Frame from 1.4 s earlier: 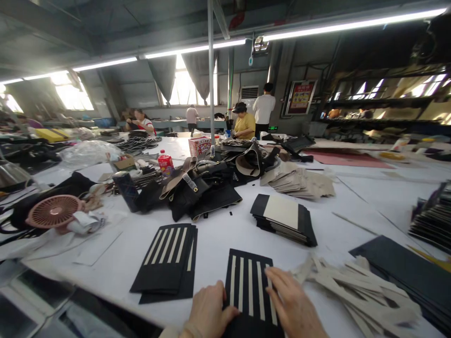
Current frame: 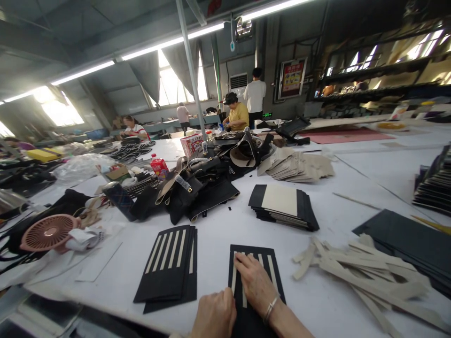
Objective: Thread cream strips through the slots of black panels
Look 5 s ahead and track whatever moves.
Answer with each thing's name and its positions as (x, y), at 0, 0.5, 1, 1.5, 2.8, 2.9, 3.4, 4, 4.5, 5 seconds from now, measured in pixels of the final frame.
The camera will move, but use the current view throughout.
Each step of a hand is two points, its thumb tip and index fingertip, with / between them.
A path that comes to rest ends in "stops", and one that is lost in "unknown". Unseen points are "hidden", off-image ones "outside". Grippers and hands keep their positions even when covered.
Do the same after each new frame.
black panel with cream stripes: (255, 287) (255, 286) (255, 286) (255, 285) (256, 278) (256, 277) (174, 264) (171, 256) (166, 260) (166, 260)
black panel with cream strips: (280, 199) (280, 199) (280, 199) (280, 199) (280, 199) (280, 199) (280, 199) (274, 195) (256, 289) (252, 288)
left hand: (225, 300)/(231, 305) (230, 313)/(230, 304) (228, 312)/(229, 303) (224, 307)/(228, 302) (243, 291)/(233, 260) (240, 290)/(231, 259) (159, 252)/(160, 240) (172, 254)/(174, 241) (256, 297)/(264, 271) (278, 299)/(273, 271)
right hand: (246, 271)/(231, 261) (246, 272)/(231, 260) (245, 271)/(231, 261) (232, 284)/(231, 263) (254, 293)/(251, 265) (254, 294)/(250, 267) (278, 247)/(277, 227) (277, 206)/(278, 208) (290, 298)/(273, 295) (279, 267)/(270, 264)

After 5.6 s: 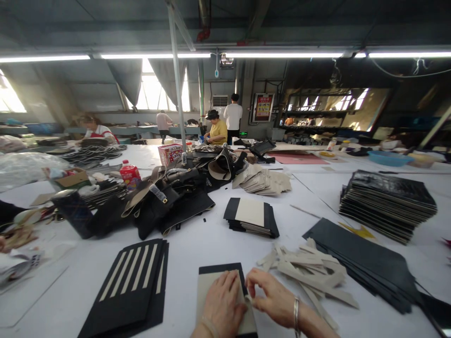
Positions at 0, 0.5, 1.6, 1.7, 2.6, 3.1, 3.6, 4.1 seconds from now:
black panel with cream strips: (224, 305) (216, 298) (208, 305) (208, 304) (207, 299) (207, 294) (207, 304) (208, 300)
bunch of cream strips: (249, 299) hidden (240, 268) (238, 274) (238, 289) (237, 275) (228, 271) (222, 286)
left hand: (245, 309)/(243, 278) (242, 297)/(242, 277) (246, 334)/(243, 301) unknown

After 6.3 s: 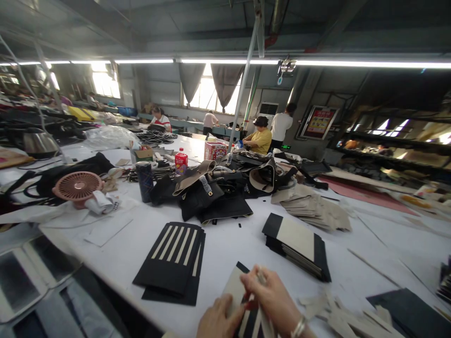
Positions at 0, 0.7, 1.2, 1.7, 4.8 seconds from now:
black panel with cream strips: (245, 305) (239, 291) (235, 318) (240, 303) (227, 241)
bunch of cream strips: (264, 296) (259, 295) (255, 306) (260, 274) hidden
left hand: outside/(246, 301) (253, 321)/(250, 281) (233, 334)/(239, 317) unknown
right hand: (240, 281)/(246, 291) (243, 281)/(242, 278) (238, 279)/(242, 280) (258, 283)/(251, 282) (294, 247)/(296, 238)

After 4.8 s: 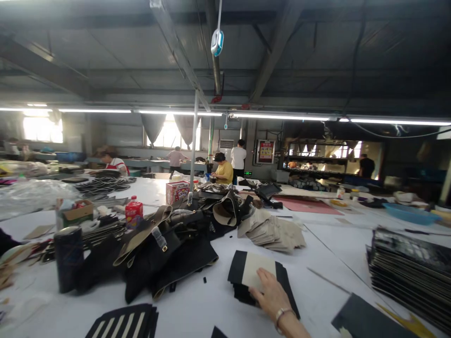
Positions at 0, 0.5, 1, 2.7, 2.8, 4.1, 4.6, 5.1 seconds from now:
black panel with cream strips: (259, 272) (254, 263) outside outside outside outside outside outside
right hand: (256, 289)/(257, 275) (258, 282)/(247, 273) outside unknown

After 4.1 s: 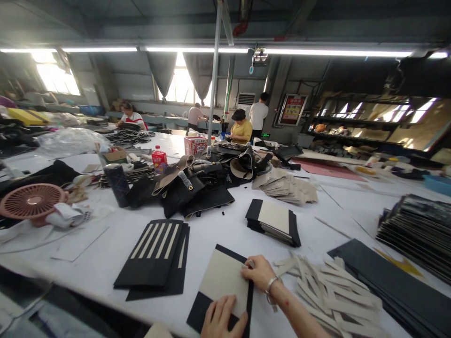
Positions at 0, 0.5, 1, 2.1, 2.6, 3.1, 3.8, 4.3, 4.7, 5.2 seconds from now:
black panel with cream strips: (223, 287) (223, 283) (222, 279) (223, 283) (225, 279) (226, 274) (221, 283) (223, 281) (225, 279) (227, 277)
bunch of cream strips: (251, 268) (249, 280) (253, 270) (241, 260) (243, 276) (231, 248) (226, 260) (207, 298) (227, 292) (248, 268)
right hand: (246, 271)/(246, 272) (240, 270)/(246, 280) (237, 248)/(242, 257) (236, 265)/(239, 264) (226, 263)/(235, 273) (230, 258)/(231, 255) (226, 272)/(223, 270) (212, 295)/(210, 298) (219, 291)/(221, 289) (235, 259)/(233, 257)

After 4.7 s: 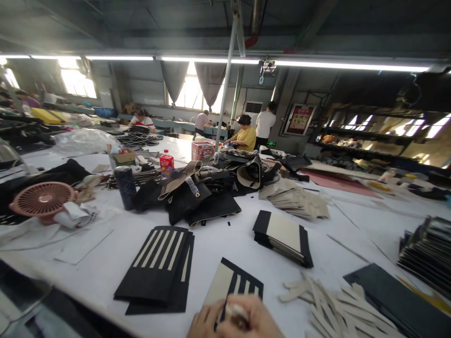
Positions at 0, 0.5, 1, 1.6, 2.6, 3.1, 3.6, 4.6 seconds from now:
black panel with cream strips: (231, 299) (234, 296) (232, 295) (232, 295) (231, 295) (230, 303) (230, 309) (233, 298)
bunch of cream strips: (237, 317) (256, 288) (257, 285) (257, 283) (230, 257) (236, 256) (226, 286) (239, 263)
right hand: (227, 314)/(230, 313) (242, 276)/(240, 274) (239, 273)/(240, 275) (242, 274)/(241, 272) (230, 270)/(229, 268) (231, 266)/(232, 265) (218, 293)/(218, 293) (238, 266)/(234, 268)

